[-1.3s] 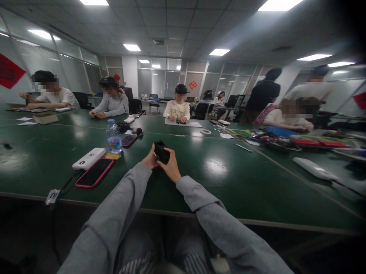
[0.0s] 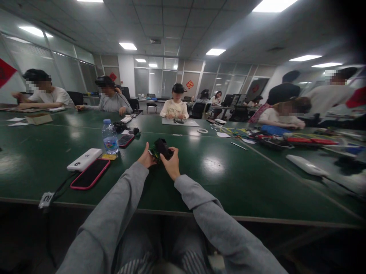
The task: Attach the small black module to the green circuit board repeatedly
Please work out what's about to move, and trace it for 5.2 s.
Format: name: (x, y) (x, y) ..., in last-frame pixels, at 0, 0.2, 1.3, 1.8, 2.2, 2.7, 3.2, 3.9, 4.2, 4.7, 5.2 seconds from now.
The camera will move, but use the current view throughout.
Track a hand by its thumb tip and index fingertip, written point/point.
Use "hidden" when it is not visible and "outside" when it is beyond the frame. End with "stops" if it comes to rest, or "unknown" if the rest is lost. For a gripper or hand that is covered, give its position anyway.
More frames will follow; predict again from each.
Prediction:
small black module: (164, 149) (164, 148) (164, 151) (156, 152) (154, 154) (157, 154) (163, 149) (160, 150) (160, 149) (163, 157) (163, 160)
left hand: (149, 143)/(160, 149) (149, 143)/(160, 149) (144, 143)/(154, 146) (147, 144)/(157, 147) (146, 145)/(158, 149) (149, 144)/(161, 149) (162, 150)/(161, 148) (159, 152)/(157, 149) (159, 153)/(157, 149) (157, 150)/(155, 147) (159, 153)/(159, 150)
right hand: (163, 155)/(170, 149) (166, 152)/(170, 149) (169, 150)/(167, 153) (156, 156)/(160, 151) (156, 156)/(159, 150) (158, 155)/(159, 152) (160, 155)/(166, 147) (161, 155)/(164, 149) (161, 155)/(163, 151) (170, 162)/(165, 152) (167, 166)/(166, 156)

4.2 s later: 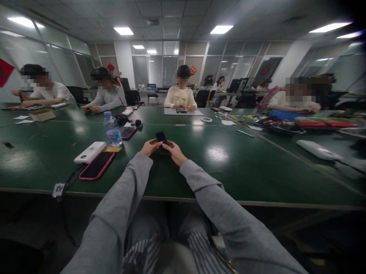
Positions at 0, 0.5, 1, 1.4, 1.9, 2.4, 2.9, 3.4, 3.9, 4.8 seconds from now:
small black module: (162, 139) (165, 147) (166, 150) (168, 150) (168, 150) (169, 151) (169, 148) (170, 146) (172, 144) (183, 142)
left hand: (161, 143)/(159, 139) (159, 140)/(157, 138) (162, 143)/(161, 140) (162, 143)/(161, 141) (163, 144)/(162, 141) (163, 146)/(161, 146) (160, 148)/(160, 147) (159, 147)/(158, 147) (158, 147)/(157, 146) (157, 141)/(153, 137)
right hand: (163, 145)/(165, 141) (173, 151)/(168, 142) (170, 155)/(168, 145) (170, 151)/(171, 142) (169, 154)/(172, 145) (169, 155)/(170, 145) (168, 153)/(167, 145) (168, 151)/(169, 142) (171, 147)/(172, 142) (187, 142)/(190, 140)

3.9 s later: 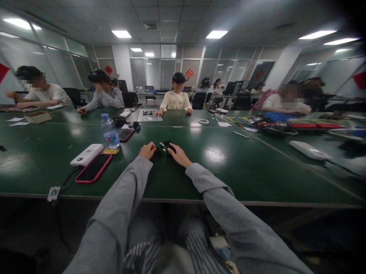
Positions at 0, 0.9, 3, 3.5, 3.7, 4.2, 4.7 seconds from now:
small black module: (170, 146) (181, 144) hidden (273, 160) (275, 161) (285, 163) (285, 163)
green circuit board: (161, 148) (160, 150) (158, 148) (158, 147) (157, 147) (157, 142) (166, 145)
left hand: (156, 148)/(155, 148) (155, 143)/(151, 139) (162, 154)/(152, 139) (162, 154)/(152, 139) (161, 153)/(151, 139) (155, 138)/(156, 140) (162, 142)/(160, 141)
right hand: (169, 149)/(170, 143) (184, 144)/(187, 142) unknown

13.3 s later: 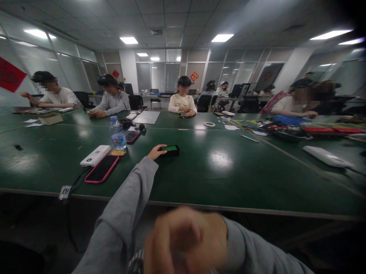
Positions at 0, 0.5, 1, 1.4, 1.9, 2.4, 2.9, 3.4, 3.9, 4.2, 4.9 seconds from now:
small black module: (169, 153) (170, 152) (173, 153) (172, 149) (181, 149) (180, 148) (180, 147) (167, 152) (168, 149) (181, 142) (175, 147)
green circuit board: (170, 148) (170, 148) (173, 151) (171, 153) hidden hidden hidden hidden (161, 155) (167, 151) (168, 151)
left hand: (166, 152)/(167, 146) (166, 152)/(167, 144) (167, 148)/(165, 145) (167, 150)/(165, 144) (165, 149)/(163, 143) (166, 150)/(164, 145) (165, 149)/(164, 145) (163, 146)/(163, 143) (160, 143)/(161, 144) (164, 149)/(162, 144) (164, 151)/(163, 144)
right hand: outside/(166, 273) (173, 157)/(175, 145) (174, 157)/(177, 147) (177, 153)/(177, 146) (180, 153)/(177, 144) (177, 156)/(176, 148) (178, 151)/(183, 143) (166, 158)/(166, 148) (168, 154)/(170, 144) (181, 145)/(184, 139) (176, 150)/(178, 145)

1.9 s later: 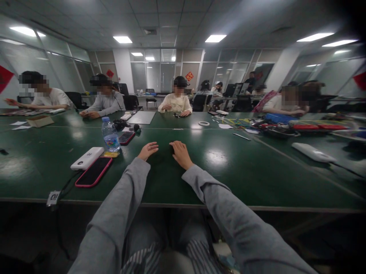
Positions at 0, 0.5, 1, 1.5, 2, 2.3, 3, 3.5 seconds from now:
small black module: (173, 149) (172, 148) (173, 147) (159, 152) (160, 150) (173, 142) (168, 147) (169, 147)
green circuit board: hidden hidden hidden hidden (154, 155) (160, 152) stops
right hand: (173, 153)/(169, 145) (170, 156)/(169, 148) (170, 152)/(176, 143) (159, 159)/(159, 148) (161, 155)/(162, 145) (173, 145)/(177, 139) (169, 151)/(171, 145) (171, 148)/(172, 146)

